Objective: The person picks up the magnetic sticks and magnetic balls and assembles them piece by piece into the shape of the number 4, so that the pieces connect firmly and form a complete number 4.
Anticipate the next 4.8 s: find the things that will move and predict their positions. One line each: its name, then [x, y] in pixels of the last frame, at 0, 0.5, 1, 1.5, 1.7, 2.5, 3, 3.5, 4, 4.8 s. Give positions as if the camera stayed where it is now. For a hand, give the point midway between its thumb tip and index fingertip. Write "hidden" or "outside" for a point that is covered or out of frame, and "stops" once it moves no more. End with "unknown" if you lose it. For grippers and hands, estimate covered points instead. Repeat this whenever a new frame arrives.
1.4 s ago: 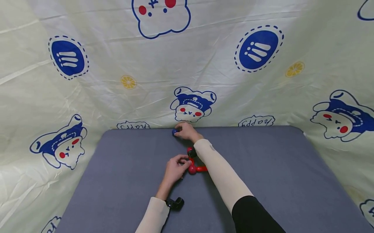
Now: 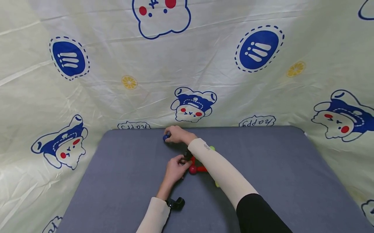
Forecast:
blue magnetic ball: [167, 138] [169, 136] [176, 150] [201, 169] [209, 174] [222, 188] [220, 192] stops
right hand: [172, 137] [175, 136] [183, 149] [206, 167] [214, 172] [227, 185] [226, 190] [224, 184] [223, 179] [223, 179]

